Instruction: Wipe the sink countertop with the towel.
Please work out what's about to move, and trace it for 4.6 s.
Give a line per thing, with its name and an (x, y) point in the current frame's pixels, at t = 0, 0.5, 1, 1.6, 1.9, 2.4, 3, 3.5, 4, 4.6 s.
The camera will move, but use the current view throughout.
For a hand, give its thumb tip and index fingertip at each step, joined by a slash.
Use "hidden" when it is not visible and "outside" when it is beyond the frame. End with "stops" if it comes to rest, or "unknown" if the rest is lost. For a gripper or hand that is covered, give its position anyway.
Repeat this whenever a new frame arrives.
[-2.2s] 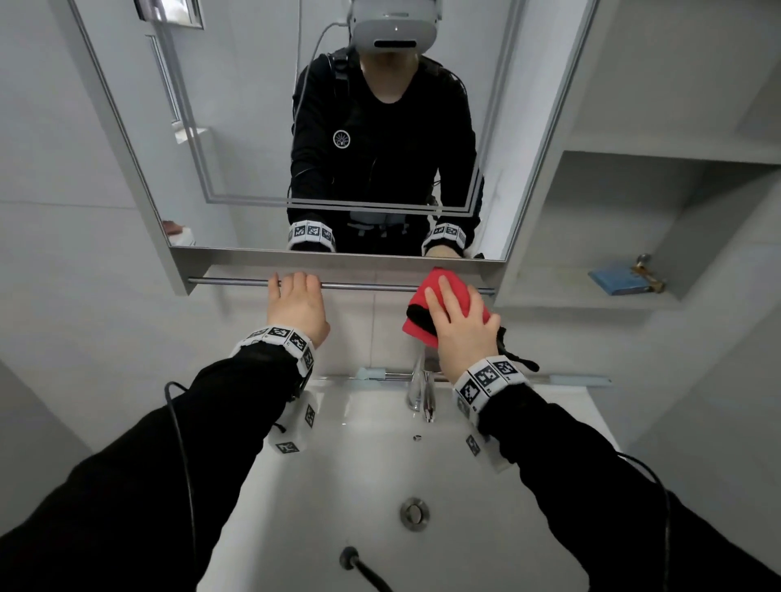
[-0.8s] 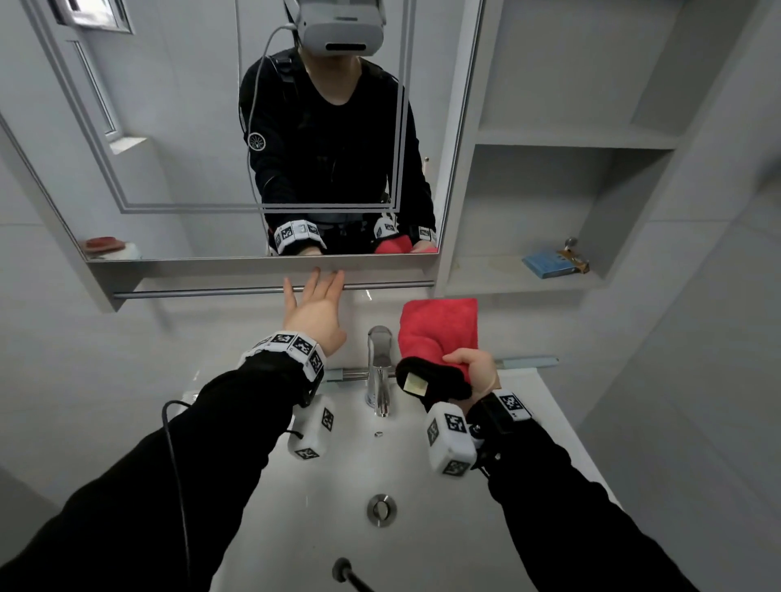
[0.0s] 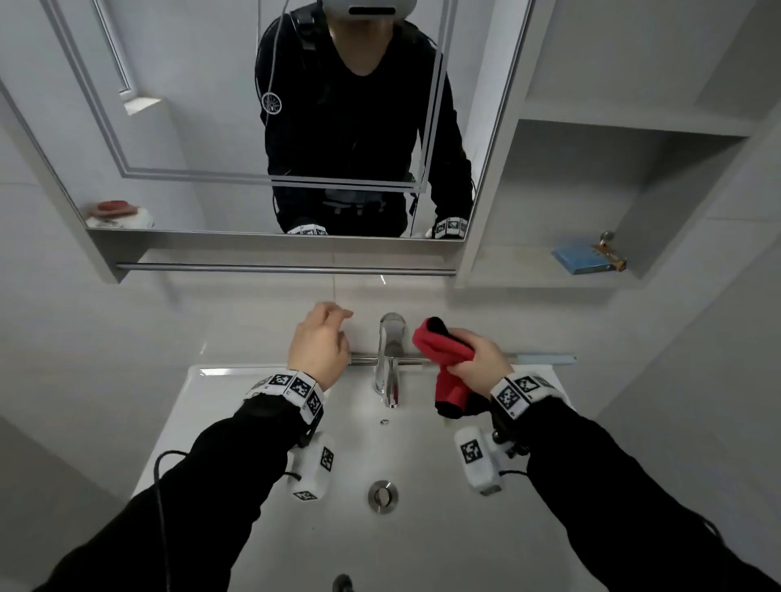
red towel with black trim: (447, 364) (406, 347) (398, 334) (390, 329) (391, 331) (398, 358) (394, 402) (392, 398) (391, 388) (417, 412)
left hand: (339, 335)/(348, 312) (370, 356)/(362, 322) (396, 382)/(382, 353) (396, 377)/(380, 352) (392, 380)/(384, 359) (382, 394)/(384, 385) (368, 362)/(374, 392) (380, 374)/(378, 395) (380, 365)/(373, 384) (379, 394)/(379, 423)
right hand: (454, 371)/(437, 335) (438, 362)/(393, 332) (419, 346)/(383, 317) (410, 346)/(383, 306) (410, 353)/(382, 313) (421, 372)/(385, 337) (423, 424)/(400, 388) (418, 416)/(384, 377) (412, 399)/(386, 365) (448, 417)/(410, 387)

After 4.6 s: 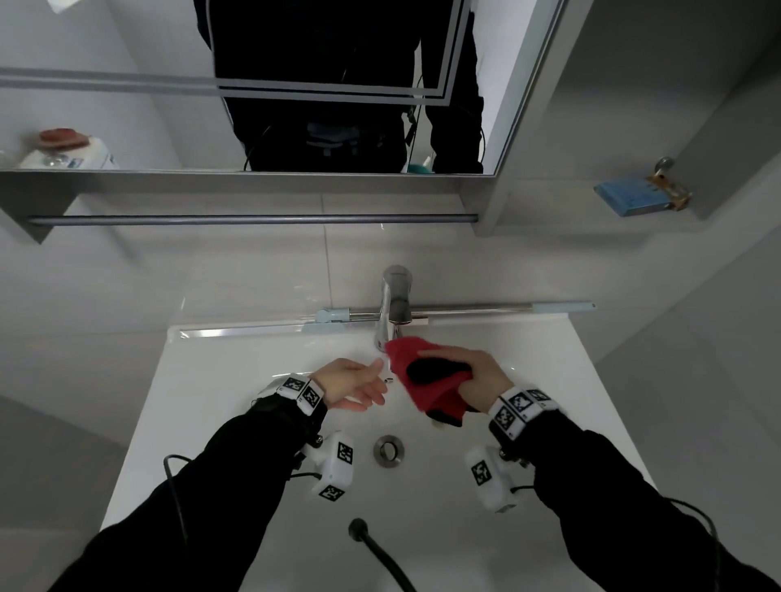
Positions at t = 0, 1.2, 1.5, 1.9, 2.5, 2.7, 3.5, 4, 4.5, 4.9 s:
red towel with black trim: (427, 378) (414, 411) (383, 436) (294, 437) (199, 395) (217, 390) (197, 355) (208, 383) (262, 369) (270, 351)
left hand: (384, 360)/(384, 391) (330, 406)/(334, 423) (295, 427)/(299, 444) (205, 446)/(212, 455) (183, 411)/(176, 377) (202, 417)/(206, 381) (190, 380)/(187, 344) (190, 413)/(194, 376) (242, 384)/(247, 350) (249, 366)/(258, 337)
right hand: (462, 383)/(419, 351) (409, 410)/(414, 389) (373, 430)/(380, 422) (287, 446)/(289, 429) (217, 418)/(202, 385) (237, 423)/(214, 388) (214, 386)/(194, 356) (208, 399)/(200, 383) (270, 415)/(267, 365) (281, 400)/(278, 342)

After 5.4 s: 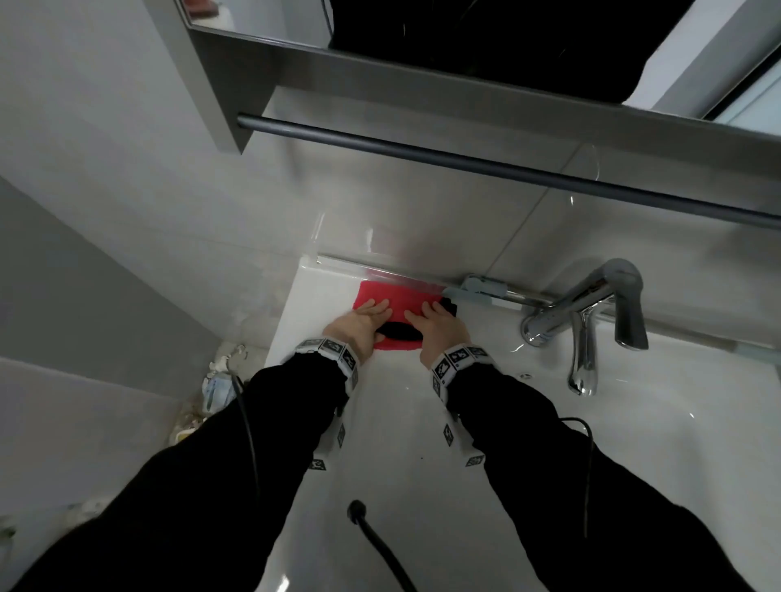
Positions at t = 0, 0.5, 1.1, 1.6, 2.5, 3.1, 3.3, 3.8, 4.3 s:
red towel with black trim: (400, 312) (448, 344) (470, 328) (470, 350) (594, 434) (665, 429) (647, 395) (604, 368) (609, 355)
left hand: (381, 327)/(390, 296) (426, 354)/(439, 324) (455, 350)/(460, 312) (450, 355)/(467, 334) (568, 424)/(584, 399) (646, 434)/(648, 406) (629, 398)/(629, 371) (588, 380)/(575, 344) (590, 367)/(579, 334)
right hand: (422, 343)/(405, 304) (468, 379)/(456, 336) (487, 352)/(479, 317) (487, 374)/(476, 341) (624, 461)/(591, 419) (695, 442)/(654, 410) (671, 407)/(637, 380) (613, 387)/(594, 360) (628, 374)/(603, 345)

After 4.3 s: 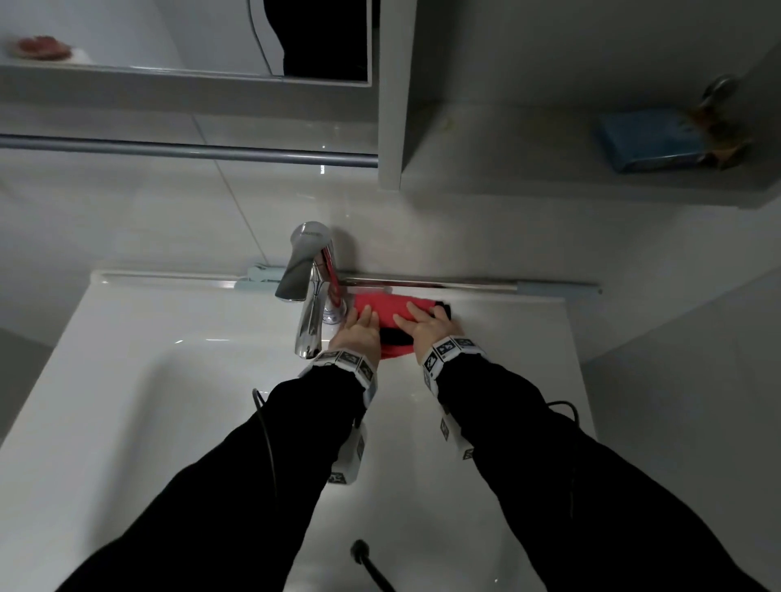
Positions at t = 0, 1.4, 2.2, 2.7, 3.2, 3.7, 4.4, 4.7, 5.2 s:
red towel with black trim: (395, 321) (473, 321) (527, 372) (538, 340) (544, 363) (568, 457) (589, 477) (595, 532) outside
left hand: (374, 335)/(371, 306) (455, 336)/(457, 303) (504, 377)/(511, 346) (508, 346)/(521, 319) (508, 372)/(531, 340) (522, 437)/(561, 423) (553, 451)/(586, 442) (553, 499)/(586, 494) (477, 548)/(526, 563)
right hand: (411, 337)/(393, 313) (482, 338)/(474, 310) (530, 395)/(526, 361) (545, 364)/(540, 330) (549, 391)/(546, 351) (555, 489)/(571, 447) (575, 514)/(592, 467) (578, 569)/(596, 520) outside

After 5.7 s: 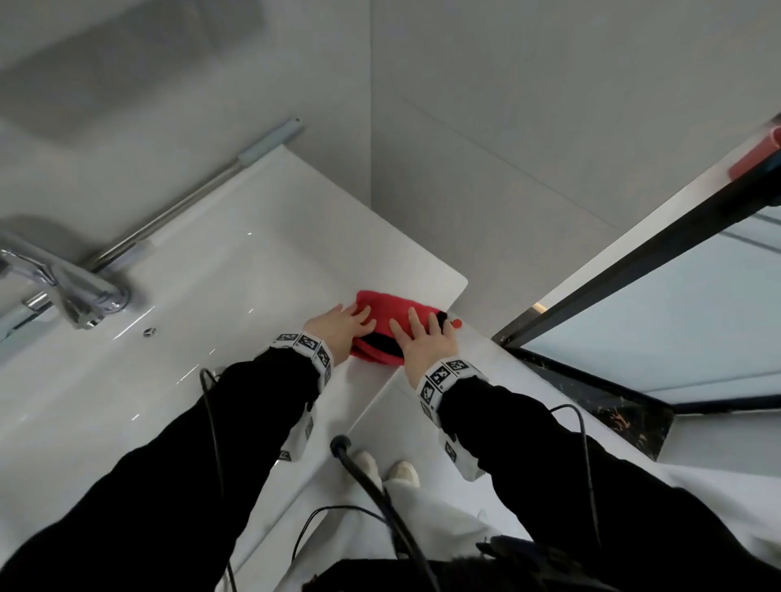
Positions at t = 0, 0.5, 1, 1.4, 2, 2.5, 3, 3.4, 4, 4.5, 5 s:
red towel with black trim: (393, 326) (397, 298) (362, 359) (325, 422) (332, 406) (330, 404) (256, 493) (197, 560) (230, 508) (194, 539) outside
left hand: (350, 332)/(376, 311) (362, 314)/(379, 285) (323, 368)/(348, 342) (277, 426)/(313, 393) (293, 414)/(320, 378) (285, 413)/(312, 385) (198, 497)/(238, 466) (171, 573)/(175, 555) (197, 516)/(193, 499) (186, 528)/(151, 546) outside
right hand: (403, 354)/(394, 315) (409, 317)/(397, 288) (369, 389)/(365, 347) (348, 472)/(321, 411) (341, 444)/(325, 397) (340, 447)/(320, 396) (265, 548)/(250, 482) outside/(193, 551) (223, 549)/(217, 499) (225, 538)/(202, 519) (138, 578)/outside

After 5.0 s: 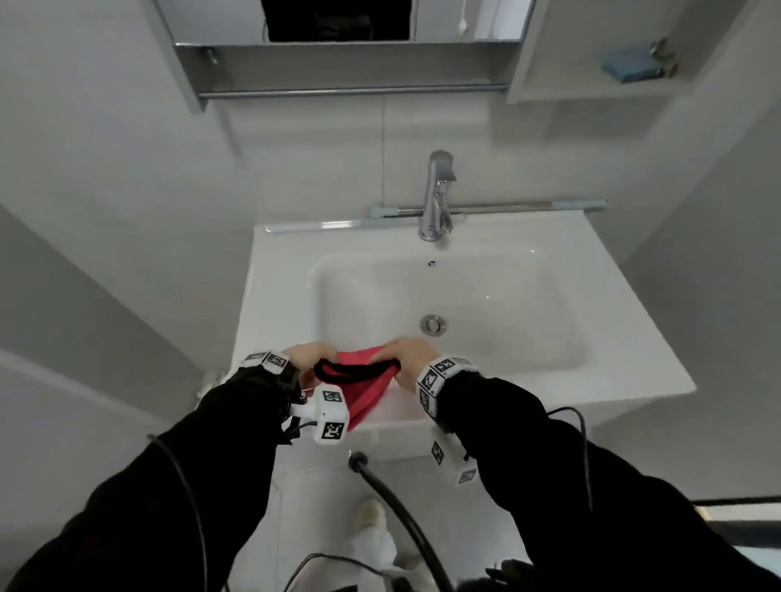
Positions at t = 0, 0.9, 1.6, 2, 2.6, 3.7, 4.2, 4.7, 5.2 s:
red towel with black trim: (360, 381) (347, 416) (318, 419) (281, 400) (253, 357) (292, 278) (288, 258) stops
left hand: (334, 364)/(324, 372) (325, 424)/(310, 414) (288, 414)/(300, 452) (251, 394)/(239, 440) (230, 346)/(212, 378) (288, 284)/(282, 263) (283, 261)/(274, 246) (279, 259)/(276, 253) (265, 246)/(242, 245)
right hand: (398, 366)/(368, 360) (376, 421)/(357, 407) (347, 423)/(317, 414) (300, 414)/(278, 398) (277, 367)/(254, 360) (303, 302)/(294, 280) (297, 279)/(290, 262) (303, 269)/(301, 256) (307, 250)/(330, 242)

